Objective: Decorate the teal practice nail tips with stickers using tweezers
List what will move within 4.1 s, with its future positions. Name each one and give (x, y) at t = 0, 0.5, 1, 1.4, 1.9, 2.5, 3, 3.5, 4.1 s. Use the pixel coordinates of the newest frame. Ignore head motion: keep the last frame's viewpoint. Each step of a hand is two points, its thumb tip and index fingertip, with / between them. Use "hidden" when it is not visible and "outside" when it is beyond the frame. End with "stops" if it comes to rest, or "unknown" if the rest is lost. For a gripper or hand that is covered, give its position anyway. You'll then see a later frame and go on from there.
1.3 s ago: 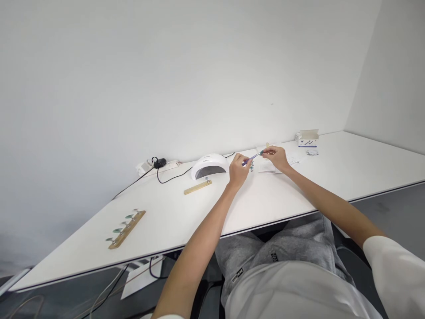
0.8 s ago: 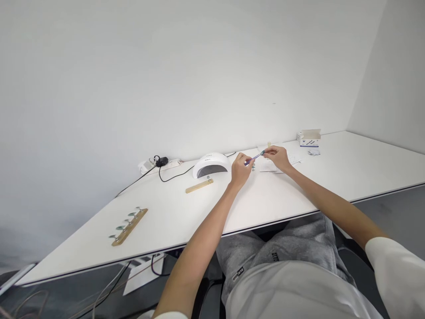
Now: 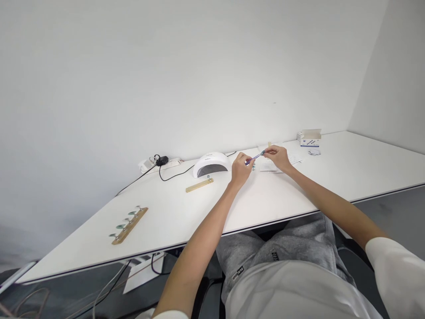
purple tweezers: (255, 158) (254, 157) (239, 156) (238, 153) (239, 155) (240, 154) (240, 154) (241, 155) (237, 153)
teal nail tip on a small stand: (264, 152) (263, 154) (259, 162) stops
left hand: (253, 158)/(252, 162) (253, 158)/(252, 160) (244, 150)/(240, 152) (245, 148)/(238, 151) (247, 151)/(241, 152) (249, 152)/(243, 153) (249, 151)/(243, 153) (250, 152)/(244, 153) (242, 149)/(238, 146)
right hand: (262, 153)/(264, 153) (263, 154)/(264, 154) (258, 163)/(260, 163) (256, 167)/(257, 165) (256, 165)/(257, 164) (256, 165)/(258, 164) (256, 165)/(258, 164) (256, 165)/(258, 165) (258, 163)/(259, 162)

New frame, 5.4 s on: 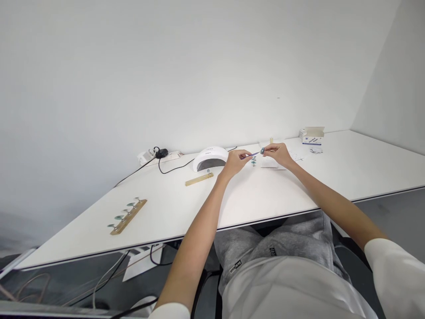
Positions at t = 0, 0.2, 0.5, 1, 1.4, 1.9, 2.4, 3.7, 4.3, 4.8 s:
purple tweezers: (250, 155) (250, 155) (250, 155) (251, 156) (251, 156) (251, 156) (251, 156) (251, 156) (237, 146) (241, 147)
teal nail tip on a small stand: (262, 152) (262, 152) (262, 152) (262, 152) (262, 151) (263, 151) (263, 151) (262, 151) (258, 161) (257, 160)
left hand: (252, 157)/(253, 157) (252, 157)/(252, 157) (253, 157)/(253, 158) (253, 157)/(253, 158) (253, 157)/(253, 158) (253, 157)/(253, 157) (253, 157)/(253, 158) (253, 157)/(253, 158) (239, 139)/(235, 141) (244, 141)/(238, 143)
right hand: (261, 153)/(263, 152) (261, 153)/(263, 152) (261, 153)/(263, 152) (261, 153)/(263, 152) (262, 153)/(263, 152) (261, 153)/(263, 152) (261, 153)/(263, 152) (262, 153)/(263, 152) (258, 164)/(259, 162) (256, 163)/(257, 162)

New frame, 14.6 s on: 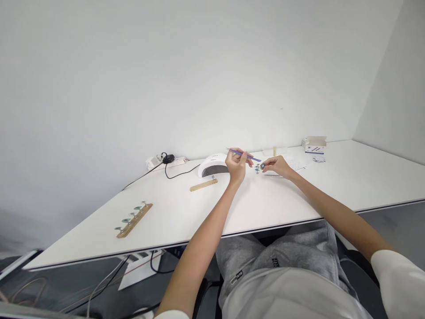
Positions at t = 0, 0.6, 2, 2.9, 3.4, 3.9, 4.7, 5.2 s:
purple tweezers: (244, 155) (238, 154) (236, 161) (240, 161) stops
teal nail tip on a small stand: (262, 167) (259, 175) (259, 191) stops
white nail sticker sheet: (274, 174) (274, 174) (274, 174) (274, 174) (274, 174) (277, 173) (272, 163) (257, 159)
translucent nail sticker sheet: hidden hidden (273, 167) (276, 163) (292, 168) (296, 164) stops
right hand: (262, 169)/(262, 167) (260, 179)/(259, 177) (278, 165)/(275, 166) (281, 163)/(276, 164) (295, 160)/(292, 159) (272, 174)/(270, 166) (274, 162)/(268, 161) (261, 166)/(252, 165)

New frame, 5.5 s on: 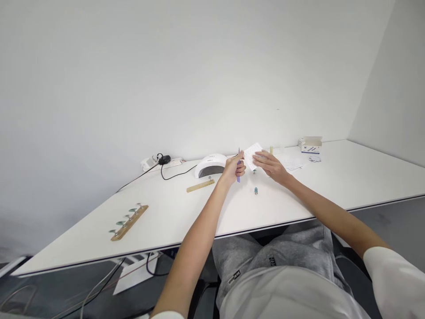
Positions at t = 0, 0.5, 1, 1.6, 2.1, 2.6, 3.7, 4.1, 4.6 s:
purple tweezers: (239, 166) (243, 166) (247, 166) (251, 166) stops
white nail sticker sheet: (253, 156) (257, 165) (260, 163) stops
left hand: (246, 150)/(241, 159) (256, 160)/(246, 164) unknown
right hand: (259, 165)/(249, 162) (258, 160)/(258, 154) (260, 162)/(261, 161) stops

